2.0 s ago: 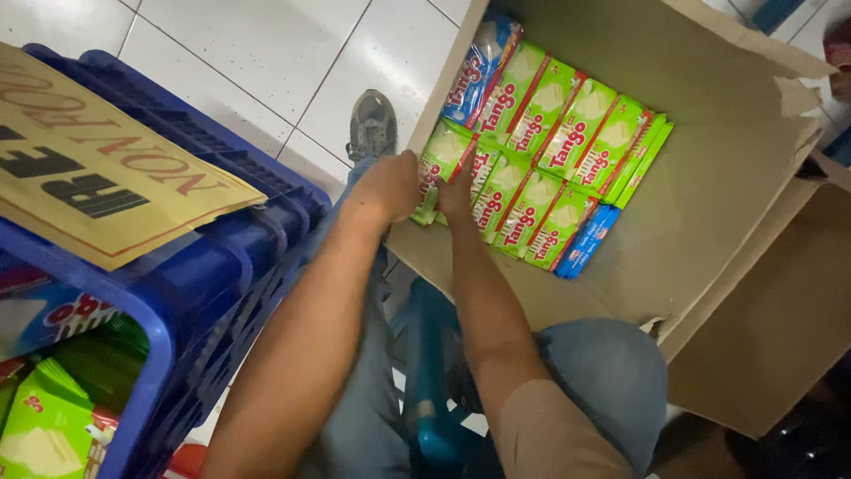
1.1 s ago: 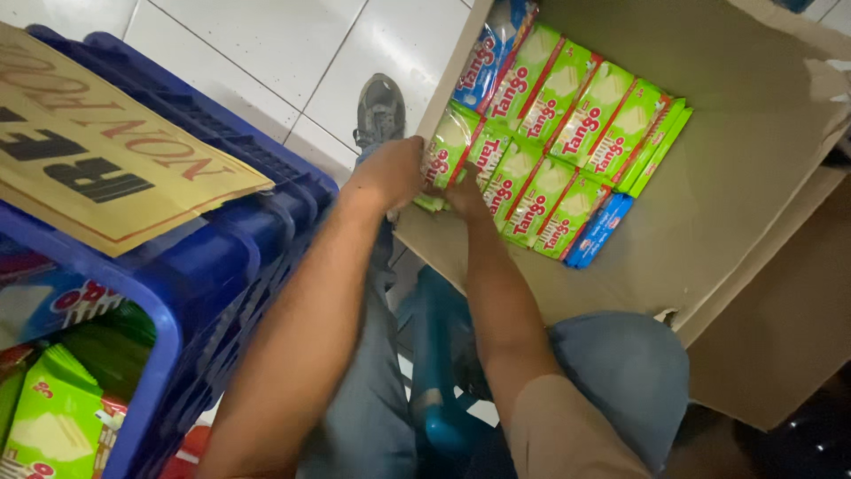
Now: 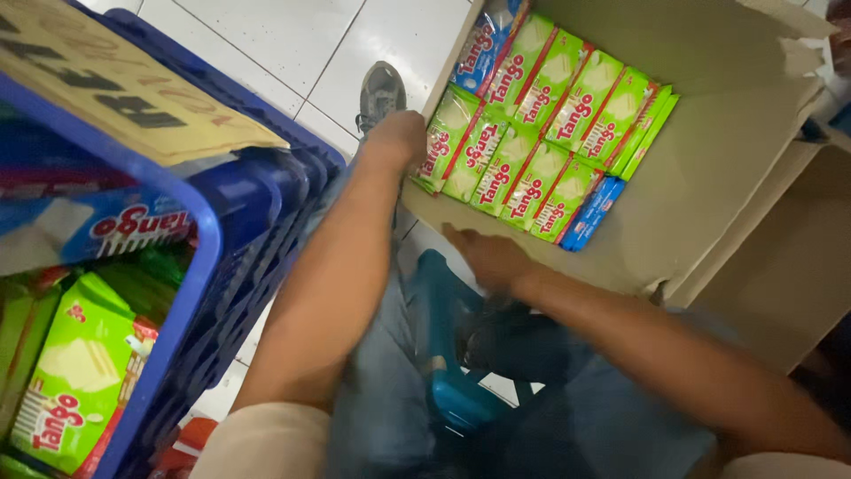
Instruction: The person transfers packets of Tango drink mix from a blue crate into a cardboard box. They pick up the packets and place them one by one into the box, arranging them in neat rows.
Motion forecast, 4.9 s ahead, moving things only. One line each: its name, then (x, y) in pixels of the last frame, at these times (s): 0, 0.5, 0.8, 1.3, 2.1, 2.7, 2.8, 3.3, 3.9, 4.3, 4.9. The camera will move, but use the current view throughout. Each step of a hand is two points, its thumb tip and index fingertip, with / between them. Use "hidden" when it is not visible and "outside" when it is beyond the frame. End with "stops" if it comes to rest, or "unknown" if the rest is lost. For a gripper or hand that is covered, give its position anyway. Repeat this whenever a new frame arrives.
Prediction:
green Tango packet: (445, 136) (445, 136) (445, 136) (445, 136) (446, 130) (439, 141) (438, 141) (458, 152) (439, 148) (442, 138) (440, 132)
left hand: (416, 149)/(417, 140) (414, 162)/(415, 147) (411, 159)/(415, 146) (419, 163)/(420, 151) (414, 173)/(413, 160) (405, 168)/(406, 163) stops
right hand: (472, 269)/(448, 223) (459, 246)/(444, 222) (475, 214)/(466, 210) (439, 236)/(441, 225) (430, 134)/(462, 118) (445, 126)/(464, 136) (443, 125)/(460, 134) (465, 132)/(473, 139) (455, 130)/(452, 137) (432, 127)/(464, 128) (416, 172)/(442, 155)

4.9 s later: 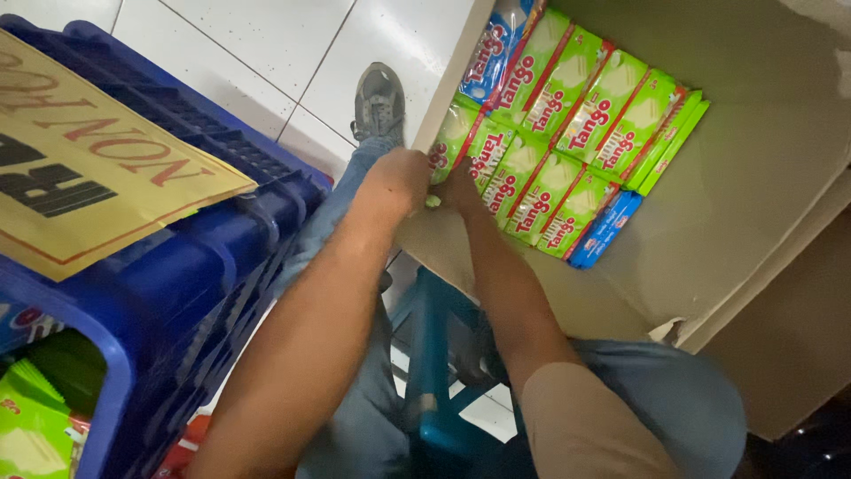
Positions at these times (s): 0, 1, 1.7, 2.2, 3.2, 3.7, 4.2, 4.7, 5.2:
stack of blue Tango packets: hidden hidden hidden hidden outside outside outside outside (572, 198)
left hand: (414, 195)/(412, 182) (406, 201)/(405, 193) (406, 193)/(406, 186) (414, 175)/(414, 172) outside (64, 357)/outside unknown
right hand: (424, 184)/(454, 164) (491, 76)/(534, 38) (433, 149)/(457, 162) (438, 169)/(459, 170) (323, 349)/(313, 269) (424, 323)/(441, 246) (504, 337)/(514, 272) (612, 362)/(642, 266) (569, 211)/(581, 180)

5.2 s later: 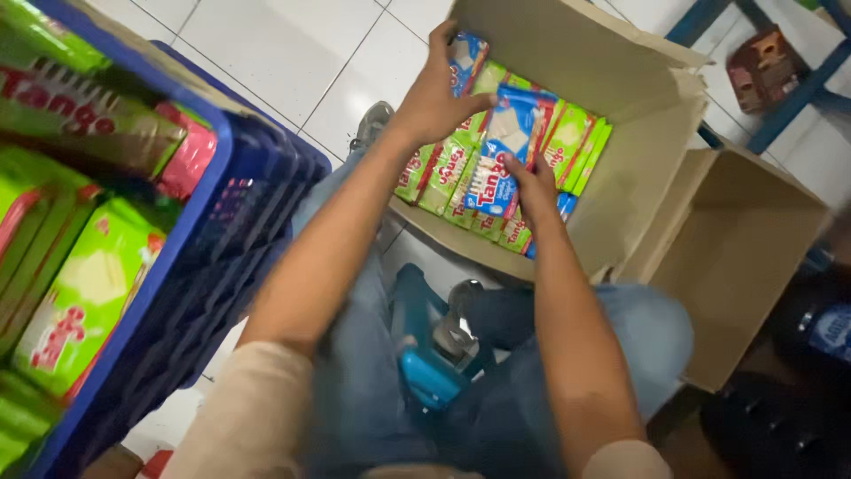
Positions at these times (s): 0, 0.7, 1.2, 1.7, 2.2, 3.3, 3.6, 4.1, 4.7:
stack of blue Tango packets: (508, 150) (445, 175) (442, 180) (440, 183) (452, 154) stops
slim green Tango packet bunch: (80, 106) (80, 106) (80, 106) (80, 106) (80, 106) (80, 106) (80, 106) (108, 34) (500, 174)
left hand: (495, 100)/(454, 26) (425, 129)/(404, 98) (419, 131)/(401, 97) (417, 125)/(401, 102) (409, 102)/(400, 68) (368, 300)/(366, 271) (219, 227)/(222, 213) (88, 21)/(46, 6) (515, 192)/(526, 130)
right hand: (506, 158)/(515, 146) (444, 172)/(455, 173) (448, 174)/(458, 169) (448, 173)/(467, 174) (422, 236)/(432, 197) (447, 242)/(450, 224) (422, 244)/(423, 215) (477, 273)/(475, 246) (588, 225)/(595, 203)

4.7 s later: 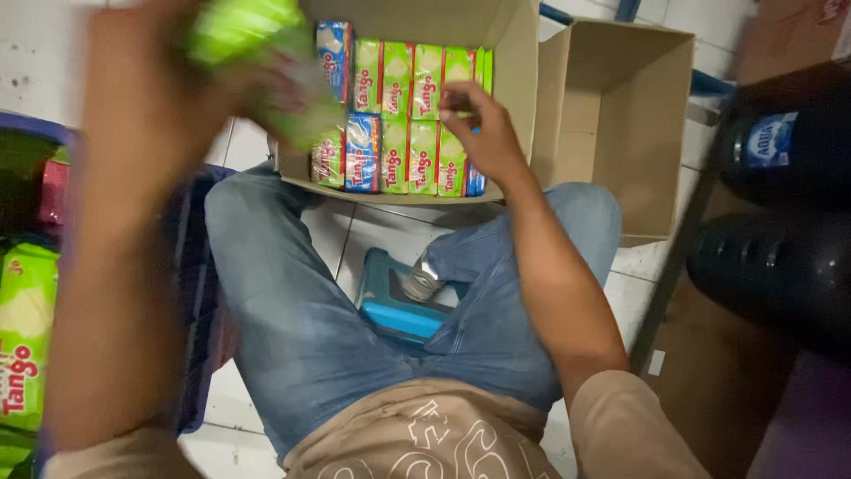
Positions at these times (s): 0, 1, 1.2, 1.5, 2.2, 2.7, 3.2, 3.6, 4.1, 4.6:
slim green Tango packet bunch: (266, 67) (482, 142) (486, 125) (489, 53) outside (487, 60) stops
left hand: (278, 74)/(239, 5) (396, 122)/(406, 95) (395, 113)/(400, 92) (393, 112)/(397, 85) (375, 76)/(365, 39) (387, 102)/(387, 108) (294, 142)/(289, 138) (37, 285)/outside (38, 285)/outside (26, 250)/outside
right hand: (441, 117)/(438, 94) (477, 147)/(485, 148) (478, 140)/(485, 140) (487, 71)/(499, 48) outside (404, 121)/(385, 114) (299, 92)/(278, 68) (166, 228)/(109, 193) (174, 227)/(112, 193) (158, 212)/(114, 161)

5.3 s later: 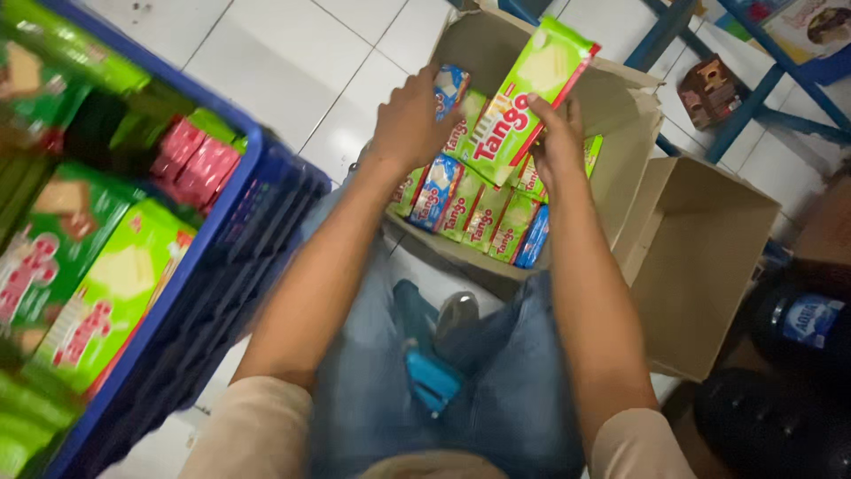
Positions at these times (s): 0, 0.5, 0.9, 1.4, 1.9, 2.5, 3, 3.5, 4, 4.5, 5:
stack of blue Tango packets: (435, 190) (435, 190) (435, 190) (435, 190) (435, 190) (403, 165) (401, 160) (405, 148) (418, 142) (437, 160) (437, 160)
stack of green Tango packets: (527, 102) (494, 116) (466, 122) (464, 121) (467, 85) stops
left hand: (464, 111)/(440, 76) (435, 139)/(404, 96) (428, 139)/(403, 98) (420, 133)/(402, 100) (418, 135)/(401, 103) (380, 120)/(346, 82) (372, 120)/(332, 79) (360, 105)/(337, 70) (370, 96)/(355, 64) (382, 88)/(370, 64) (361, 114)/(361, 108)
right hand: (528, 100)/(553, 90) (499, 103)/(511, 114) (468, 120)/(485, 120) (455, 140)/(488, 116) (455, 150)/(470, 158) (401, 150)/(430, 148) (402, 136)/(423, 137) (397, 127)/(428, 125) (410, 144)/(416, 164) (424, 154)/(455, 145) (413, 117)/(396, 93)

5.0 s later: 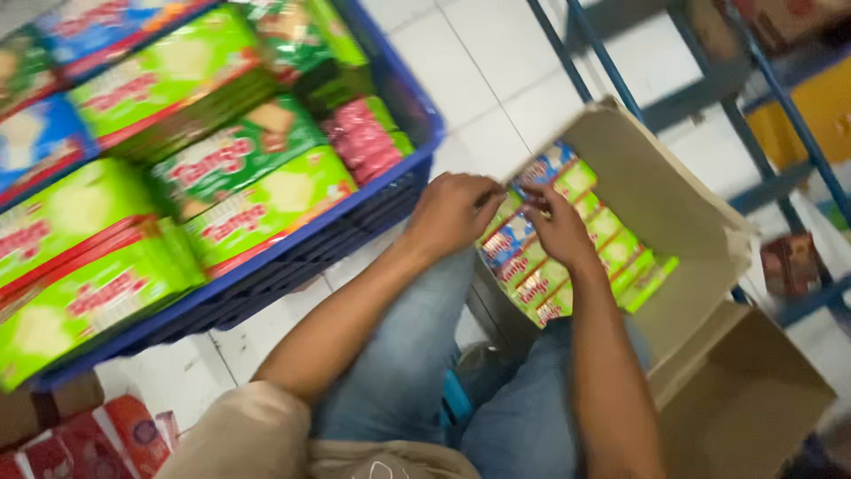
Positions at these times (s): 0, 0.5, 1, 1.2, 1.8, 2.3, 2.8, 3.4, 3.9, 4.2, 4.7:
stack of green Tango packets: (86, 306) (75, 317) (92, 309) (96, 316) (264, 310) (741, 245) (621, 243) (591, 222) stops
left hand: (496, 204)/(497, 197) (156, 319)/(113, 251) (146, 323)/(84, 256) (145, 329)/(82, 259) (298, 334)/(236, 244) (705, 280)/(691, 216) (562, 196)/(553, 155) (546, 210)/(538, 164) (544, 210)/(538, 163) (546, 211)/(539, 163) (535, 188)/(539, 172)
right hand: (527, 217)/(521, 190) (404, 208)/(400, 163) (408, 203)/(405, 165) (411, 208)/(406, 168) (443, 225)/(468, 172) (695, 285)/(715, 266) (624, 240)/(634, 253) (582, 231)/(593, 236) (572, 235)/(595, 216) (576, 236)/(593, 216) (556, 228)/(561, 225)

